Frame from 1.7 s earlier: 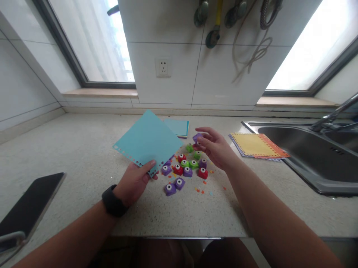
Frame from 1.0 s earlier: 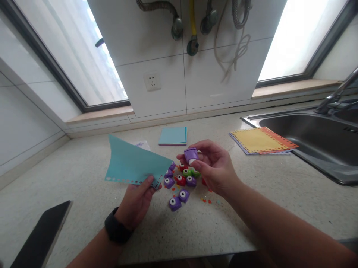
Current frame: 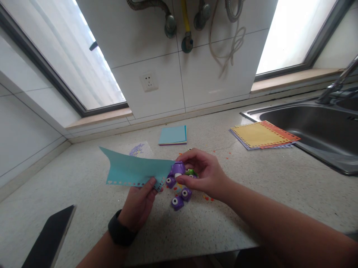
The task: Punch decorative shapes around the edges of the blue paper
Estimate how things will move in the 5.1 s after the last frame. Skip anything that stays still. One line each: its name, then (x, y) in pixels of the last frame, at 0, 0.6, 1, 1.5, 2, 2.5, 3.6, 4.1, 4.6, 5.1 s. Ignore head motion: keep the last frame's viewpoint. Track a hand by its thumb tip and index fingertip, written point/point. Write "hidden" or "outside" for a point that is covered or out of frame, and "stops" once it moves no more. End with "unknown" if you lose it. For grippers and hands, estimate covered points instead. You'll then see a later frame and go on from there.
blue paper sheet with punched edges: (135, 170) (142, 160) (145, 160) (149, 160) (150, 159) (150, 159) (150, 160) (145, 160) (147, 161) (154, 161)
purple craft punch: (178, 170) (176, 165) (172, 170) (170, 174) (169, 175) (169, 176) (170, 176) (172, 170) (186, 154) hidden
left hand: (156, 176)/(156, 179) (162, 181)/(157, 178) (163, 181)/(159, 181) (161, 179)/(162, 178) (161, 180)/(161, 178) (161, 179)/(162, 175) (161, 181)/(162, 175) (160, 179)/(159, 173) (158, 177)/(159, 173) (157, 178)/(160, 178)
right hand: (177, 183)/(180, 165) (173, 165)/(176, 164) (171, 170)/(173, 170) (168, 172)/(172, 176) (167, 173)/(172, 178) (167, 174)/(172, 179) (165, 176)/(171, 178) (170, 169)/(175, 172) (184, 150)/(185, 153) (188, 161)/(188, 163)

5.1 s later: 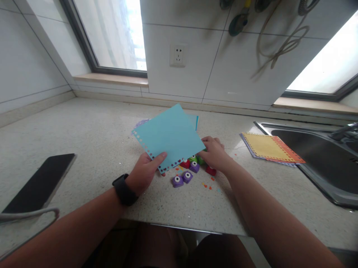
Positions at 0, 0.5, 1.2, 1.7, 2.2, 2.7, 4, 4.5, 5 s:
blue paper sheet with punched edges: (168, 138) (173, 140) (165, 136) (159, 133) (158, 133) (157, 133) (163, 136) (159, 135) hidden
purple craft punch: hidden hidden hidden (179, 148) (179, 148) (179, 148) (195, 142) (211, 127) (224, 137)
left hand: (168, 153)/(169, 155) (169, 154)/(170, 159) (164, 149)/(164, 154) (161, 145)/(158, 146) (160, 145)/(158, 146) (160, 145)/(157, 146) (167, 150)/(165, 152) (168, 153)/(165, 151) unknown
right hand: (196, 149)/(194, 151) (201, 153)/(195, 154) (203, 143)/(200, 143) (200, 145)/(200, 149) (192, 171)/(196, 164) (187, 186)/(188, 174) (191, 146)/(191, 145) (211, 130)/(213, 128) (211, 149)/(219, 136)

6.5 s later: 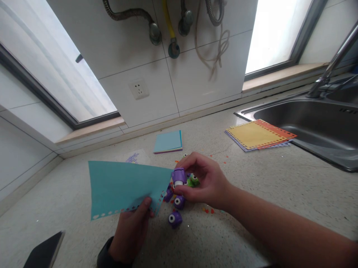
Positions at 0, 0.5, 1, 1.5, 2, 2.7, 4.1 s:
blue paper sheet with punched edges: (128, 189) (130, 187) (137, 179) stops
purple craft punch: (180, 176) (176, 171) (171, 179) (170, 184) stops
left hand: (148, 196)/(149, 211) (151, 198)/(151, 211) (153, 197)/(153, 209) (154, 196)/(157, 194) (155, 197)/(154, 185) (156, 198)/(155, 187) (154, 196)/(156, 190)
right hand: (174, 193)/(182, 172) (171, 180)/(173, 170) (167, 182)/(173, 182) (166, 184)/(172, 186) (165, 185)/(173, 187) (163, 185)/(172, 187) (165, 183)/(173, 188)

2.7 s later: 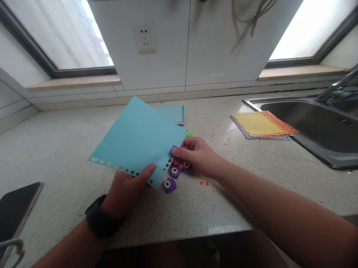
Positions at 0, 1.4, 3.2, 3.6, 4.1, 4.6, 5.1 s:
purple craft punch: (175, 152) (174, 151) (185, 136) (186, 140) (186, 142) (182, 141) (182, 141)
left hand: (155, 163)/(154, 154) (154, 160)/(155, 156) (151, 157)/(150, 169) (152, 158)/(150, 171) (153, 159)/(152, 161) (153, 158)/(150, 171) (153, 160)/(151, 166)
right hand: (169, 150)/(175, 156) (170, 148)/(176, 156) (184, 131)/(183, 135) (181, 139)/(182, 138) (183, 142)/(185, 142) (181, 150)/(186, 148) (180, 146)/(183, 147)

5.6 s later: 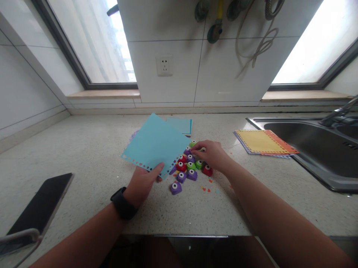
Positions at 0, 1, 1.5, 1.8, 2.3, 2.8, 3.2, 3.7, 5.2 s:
blue paper sheet with punched edges: (156, 145) (152, 145) (174, 157) (173, 166) (171, 165) (158, 163) (145, 175) (154, 182) hidden
green craft punch: hidden hidden hidden hidden (202, 154) (202, 154) (202, 154) (206, 143) (205, 150)
right hand: (192, 151)/(191, 152) (187, 153)/(185, 153) (194, 149)/(195, 152) (193, 155)/(195, 159) (202, 141)/(196, 143) (200, 164)/(199, 162) (211, 148)/(204, 146) (205, 145)/(205, 143) (206, 161)/(206, 145)

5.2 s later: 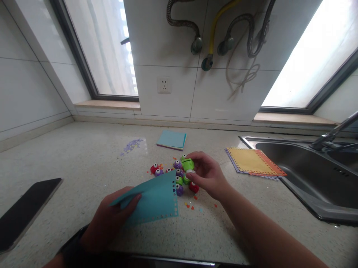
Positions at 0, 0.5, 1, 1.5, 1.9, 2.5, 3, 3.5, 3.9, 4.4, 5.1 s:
green craft punch: (188, 165) (185, 175) (184, 176) (179, 179) (178, 181) (175, 185) stops
right hand: (186, 175)/(188, 160) (184, 188)/(184, 169) (184, 189)/(183, 170) (177, 188)/(176, 175) (175, 185)/(177, 182) (172, 186)/(178, 188) (172, 188)/(179, 190) (172, 188)/(178, 190) (171, 189)/(178, 190) (171, 188)/(179, 189) (169, 188)/(181, 188)

